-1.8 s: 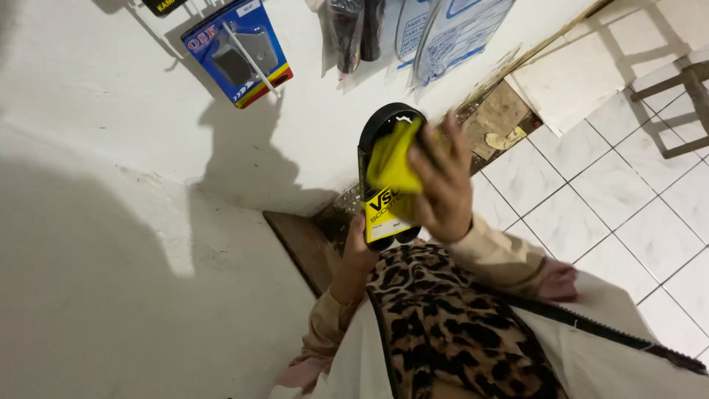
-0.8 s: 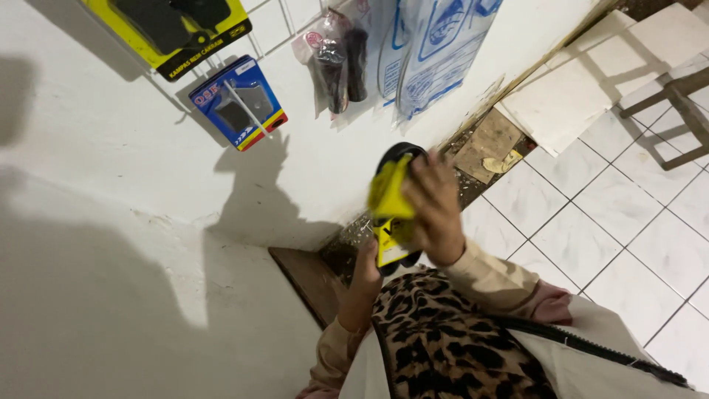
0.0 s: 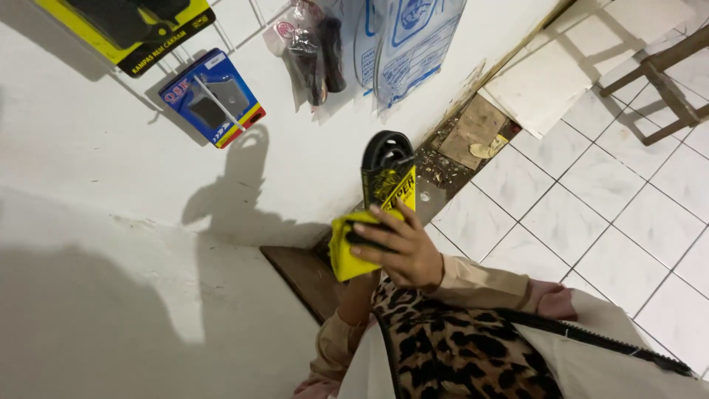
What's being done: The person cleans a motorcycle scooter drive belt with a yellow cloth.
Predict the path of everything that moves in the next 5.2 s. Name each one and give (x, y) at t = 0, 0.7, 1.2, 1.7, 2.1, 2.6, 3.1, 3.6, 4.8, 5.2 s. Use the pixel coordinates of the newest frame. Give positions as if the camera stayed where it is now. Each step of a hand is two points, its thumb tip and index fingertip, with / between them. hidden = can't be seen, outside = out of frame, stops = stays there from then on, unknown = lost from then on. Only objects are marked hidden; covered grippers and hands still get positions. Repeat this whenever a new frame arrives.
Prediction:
scooter drive belt in yellow and black sleeve: (389, 194) (385, 193) (380, 197) (372, 196) (367, 193) (370, 204) (370, 197) (345, 188) (362, 208) (398, 236)
yellow cloth: (358, 244) (383, 233) (387, 242) (394, 248) (387, 225) (380, 204) (387, 195) (379, 239) (409, 246) (410, 191)
left hand: (376, 234)/(389, 222) (392, 248)/(379, 218) (353, 236)/(377, 221) (348, 233)/(373, 221) (347, 229)/(371, 215) (353, 240)/(377, 230) (354, 234)/(372, 230) (350, 241)/(364, 224) (340, 231)/(369, 216) (379, 226)/(391, 204)
right hand: (379, 248)/(362, 233) (405, 239)/(387, 222) (409, 252)/(388, 236) (413, 254)/(387, 248) (408, 239)/(387, 225) (402, 223)/(380, 199) (405, 221)/(390, 192) (398, 249)/(379, 238) (432, 261)/(409, 256) (424, 218)/(408, 211)

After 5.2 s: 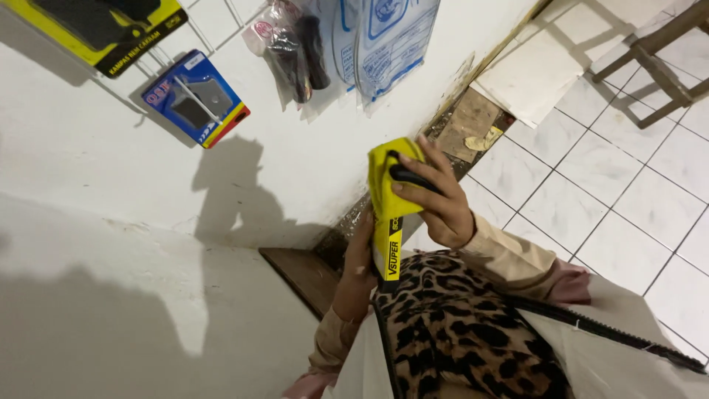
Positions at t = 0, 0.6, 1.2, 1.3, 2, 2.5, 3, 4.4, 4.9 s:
scooter drive belt in yellow and black sleeve: (389, 225) (395, 230) (399, 245) (409, 255) (400, 242) (383, 231) (407, 258) (392, 232) (401, 234)
yellow cloth: (397, 177) (417, 182) (422, 199) (417, 197) (412, 179) (414, 200) (398, 202) (424, 181) (429, 176)
left hand: (370, 215)/(381, 193) (370, 224)/(373, 202) (373, 235)/(379, 215) (381, 243)/(388, 223) (370, 229)/(379, 212) (360, 220)/(369, 202) (381, 241)/(390, 227) (361, 226)/(367, 208) (370, 230)/(373, 207)
right hand: (412, 205)/(395, 198) (447, 199)/(429, 187) (450, 210)/(421, 191) (443, 193)/(418, 179) (448, 198)/(427, 173) (416, 242)/(406, 240) (420, 196)/(392, 190) (465, 190)/(438, 181) (459, 196)/(436, 181)

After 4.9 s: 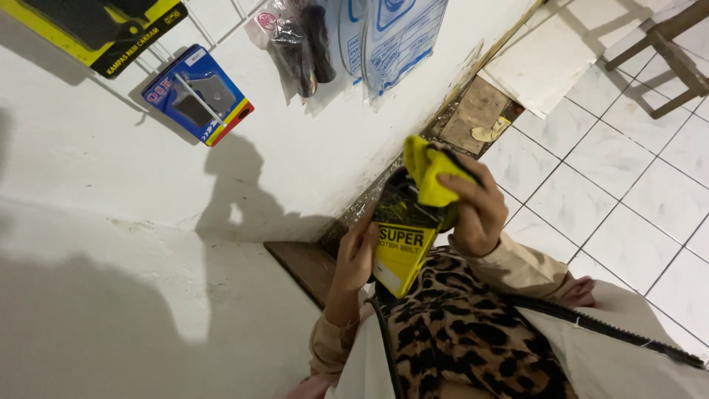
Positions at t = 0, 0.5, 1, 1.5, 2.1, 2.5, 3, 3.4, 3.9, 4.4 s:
scooter drive belt in yellow and black sleeve: (404, 231) (433, 262) (396, 228) (360, 223) (368, 224) (370, 221) (375, 244) (392, 244) (431, 279) (410, 240)
yellow cloth: (434, 173) (418, 190) (432, 229) (404, 231) (406, 240) (413, 204) (368, 197) (391, 195) (420, 148) (410, 173)
left hand: (373, 226)/(377, 204) (403, 248)/(412, 228) (366, 225)/(374, 204) (334, 222)/(345, 199) (343, 220)/(354, 196) (343, 221)/(348, 199) (352, 225)/(361, 209) (365, 231)/(365, 211) (396, 259)/(410, 239) (383, 234)/(397, 222)
right hand: (464, 194)/(441, 178) (414, 206)/(400, 173) (418, 202)/(400, 195) (410, 218)/(389, 212) (398, 220)/(390, 227) (419, 193)/(411, 177) (394, 215)/(378, 196) (408, 207)/(393, 180) (433, 145)/(426, 123) (434, 171)/(411, 152)

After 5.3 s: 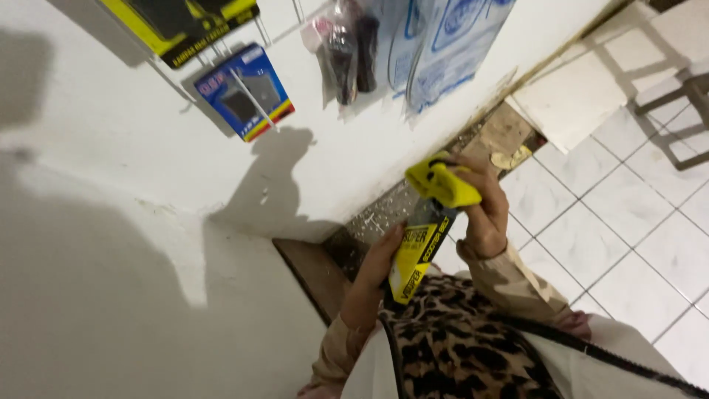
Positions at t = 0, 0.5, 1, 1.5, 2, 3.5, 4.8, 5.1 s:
scooter drive belt in yellow and black sleeve: (420, 242) (405, 233) (384, 216) (378, 208) (336, 205) (355, 196) (353, 195) (345, 201)
yellow cloth: (441, 183) (420, 181) (390, 209) (394, 235) (387, 233) (405, 229) (403, 219) (395, 221)
left hand: (397, 230)/(411, 223) (383, 223)/(397, 212) (384, 231)/(384, 215) (353, 214)/(360, 197) (313, 216)/(317, 195) (338, 211)/(328, 184) (336, 217)/(326, 190) (330, 218)/(319, 194)
right hand: (462, 190)/(451, 173) (433, 212)/(416, 195) (404, 243)/(387, 227) (400, 254)/(409, 228) (385, 241)/(389, 217) (408, 243)/(411, 207) (409, 233)/(409, 202) (403, 231)/(401, 202)

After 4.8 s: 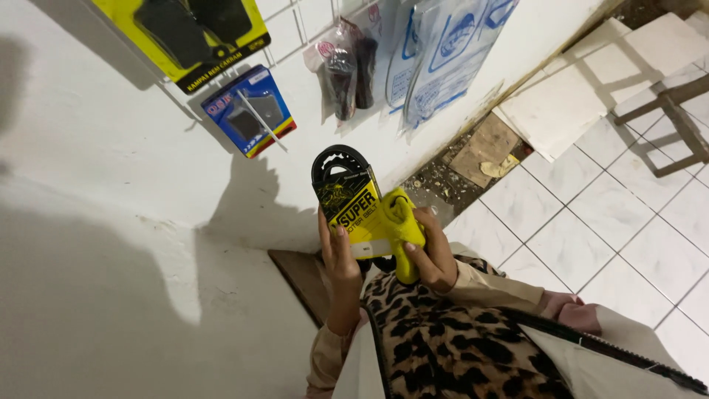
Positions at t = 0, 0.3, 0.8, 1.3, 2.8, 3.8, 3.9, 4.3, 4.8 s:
scooter drive belt in yellow and black sleeve: (352, 208) (344, 214) (359, 206) (363, 213) (370, 209) (389, 223) (396, 225) (386, 223) (387, 222)
yellow cloth: (403, 231) (394, 232) (406, 230) (410, 239) (417, 234) (427, 220) (441, 198) (410, 252) (403, 264)
left hand: (337, 230)/(325, 203) (330, 231)/(318, 207) (342, 223)/(334, 195) (346, 230)/(338, 204) (352, 225)/(340, 198) (365, 232)/(363, 206) (371, 234)/(370, 207) (363, 232)/(366, 210) (367, 233)/(363, 207)
right hand: (409, 244)/(409, 214) (402, 242)/(400, 213) (413, 247)/(412, 217) (415, 249)/(413, 219) (423, 245)/(422, 215) (428, 239)/(438, 209) (437, 224)/(448, 194) (414, 281)/(408, 246) (413, 284)/(401, 266)

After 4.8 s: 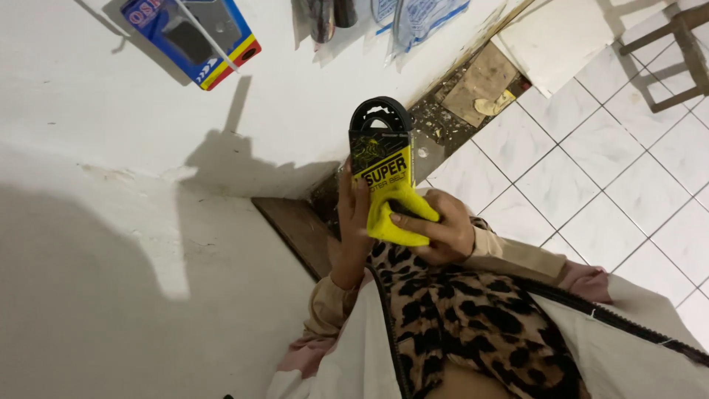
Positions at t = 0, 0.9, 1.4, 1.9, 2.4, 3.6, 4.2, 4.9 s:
scooter drive belt in yellow and black sleeve: (382, 170) (411, 173) (411, 160) (422, 179) (437, 181) (438, 219) (433, 204) (410, 199)
yellow cloth: (399, 215) (438, 96) (441, 102) (458, 126) (467, 116) (427, 152) (436, 135) (485, 100)
left hand: (360, 182)/(356, 154) (392, 193)/(381, 165) (424, 193)/(378, 150) (428, 202)/(388, 154) (374, 210)/(396, 171) (412, 217)/(451, 219) (395, 216)/(425, 213) (370, 212)/(398, 211)
right hand: (409, 236)/(396, 216) (430, 144)/(437, 82) (438, 131)/(446, 95) (450, 153)/(452, 118) (466, 138)/(459, 111) (438, 171)/(415, 161) (444, 160)/(418, 136) (492, 95)/(476, 61)

